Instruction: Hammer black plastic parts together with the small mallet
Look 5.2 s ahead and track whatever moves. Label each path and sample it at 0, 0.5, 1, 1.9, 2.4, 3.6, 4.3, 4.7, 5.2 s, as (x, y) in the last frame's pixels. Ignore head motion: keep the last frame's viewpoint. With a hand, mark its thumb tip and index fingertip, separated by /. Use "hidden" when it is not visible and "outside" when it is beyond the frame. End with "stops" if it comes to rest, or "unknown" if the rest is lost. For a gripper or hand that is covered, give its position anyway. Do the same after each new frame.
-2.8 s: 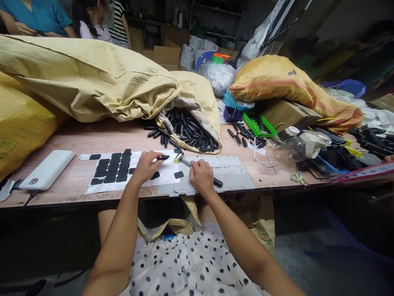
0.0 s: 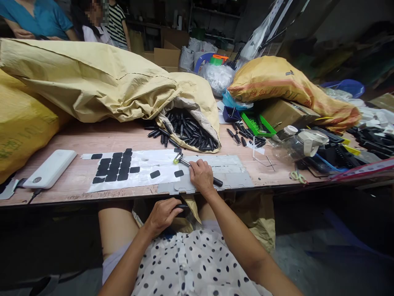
small mallet with yellow-green head: (198, 169) (197, 169) (197, 169) (197, 169) (197, 170) (182, 178) (197, 170) (201, 169) (201, 169)
black plastic part: hidden hidden hidden (148, 133) (164, 162) (168, 167) (168, 168) (168, 166) (172, 208)
right hand: (190, 167)/(188, 164) (190, 167)/(188, 165) (190, 167)/(188, 165) (189, 167)/(188, 166) (190, 167)/(188, 166) (179, 177)/(171, 168) (192, 166)/(187, 159) (195, 166)/(191, 162) (194, 166)/(191, 162)

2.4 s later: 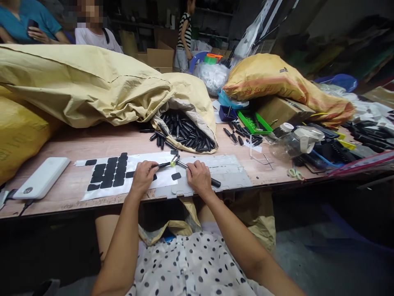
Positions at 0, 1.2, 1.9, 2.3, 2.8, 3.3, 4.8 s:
small mallet with yellow-green head: (195, 172) (180, 181) (195, 172) stops
black plastic part: (162, 165) (166, 170) (166, 171) (165, 169) (171, 211) hidden hidden
left hand: (155, 167)/(158, 166) (164, 172)/(162, 172) (164, 172)/(164, 170) (163, 171)/(163, 170) (169, 211)/(170, 211) (166, 208)/(168, 207) (174, 148)/(168, 146)
right hand: (188, 169)/(186, 168) (177, 180)/(169, 172) (190, 168)/(185, 162) (193, 168)/(189, 164) stops

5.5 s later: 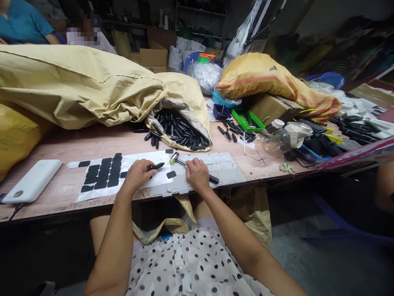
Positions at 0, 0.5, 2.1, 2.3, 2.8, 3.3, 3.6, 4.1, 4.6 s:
black plastic part: (156, 166) (158, 171) (157, 168) (165, 197) hidden hidden hidden hidden hidden
black plastic part: hidden hidden hidden hidden hidden hidden hidden (156, 128) (158, 163)
left hand: (156, 168)/(156, 167) (159, 172)/(159, 169) (159, 171)/(159, 170) (165, 198)/(167, 196) unknown

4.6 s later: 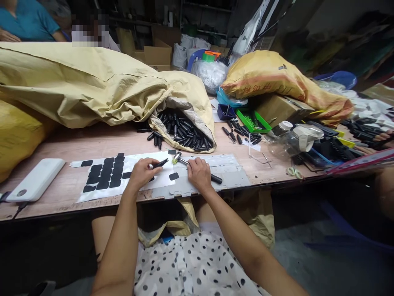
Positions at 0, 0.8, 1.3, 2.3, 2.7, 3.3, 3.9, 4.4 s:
small mallet with yellow-green head: (196, 169) (183, 180) (185, 180) (194, 167) stops
black plastic part: (160, 164) (161, 170) (161, 171) (154, 167) (162, 211) hidden hidden hidden
black plastic part: hidden hidden hidden hidden hidden hidden (149, 137) (152, 152)
left hand: (161, 165)/(160, 163) (163, 172)/(160, 171) (162, 172)/(160, 172) (154, 172)/(157, 172) (169, 211)/(166, 214) (175, 214)/(172, 219) (151, 139)/(151, 137) (151, 156)/(151, 153)
right hand: (188, 165)/(188, 165) (178, 176)/(169, 168) (180, 176)/(171, 168) (186, 163)/(184, 162) stops

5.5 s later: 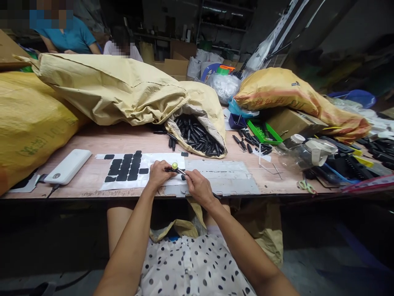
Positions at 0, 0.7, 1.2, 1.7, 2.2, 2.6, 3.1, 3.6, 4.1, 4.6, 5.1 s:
small mallet with yellow-green head: (193, 180) (205, 169) (204, 167) (205, 168) (204, 167) (204, 168) (201, 167) (203, 168) (203, 167) (202, 168) (190, 178)
black plastic part: (174, 170) (175, 171) (180, 181) hidden hidden hidden hidden hidden hidden hidden hidden
left hand: (175, 172)/(174, 171) (175, 173)/(175, 170) (179, 184)/(180, 186) (174, 199)/(168, 211) (178, 211)/(174, 217) (181, 171)/(181, 174) (168, 138)/(173, 137) (171, 138)/(173, 137) (171, 166)/(171, 164) (171, 169)/(170, 168) (172, 169)/(171, 169)
right hand: (187, 175)/(182, 171) (198, 163)/(194, 160) (196, 164)/(195, 163) (196, 163)/(195, 164) (196, 164)/(195, 163) (196, 164)/(195, 164) (195, 165)/(194, 164) (195, 164)/(194, 164) (195, 164)/(194, 164) (194, 163)/(190, 161) (184, 174)/(177, 167)

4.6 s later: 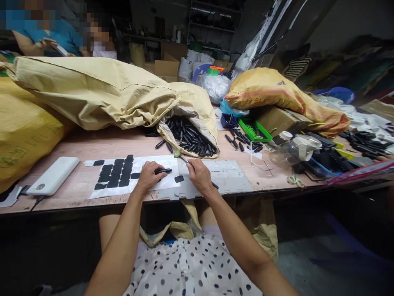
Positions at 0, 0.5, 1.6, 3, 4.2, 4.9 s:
small mallet with yellow-green head: (196, 170) (185, 181) (199, 170) (198, 170) (198, 170) (187, 183)
black plastic part: (160, 144) (160, 144) (160, 144) (160, 144) (155, 146) (165, 174)
right hand: (188, 165)/(184, 163) (178, 177)/(171, 171) (190, 166)/(189, 164) (190, 166)/(189, 165) (188, 166)/(188, 165) (179, 177)/(174, 170)

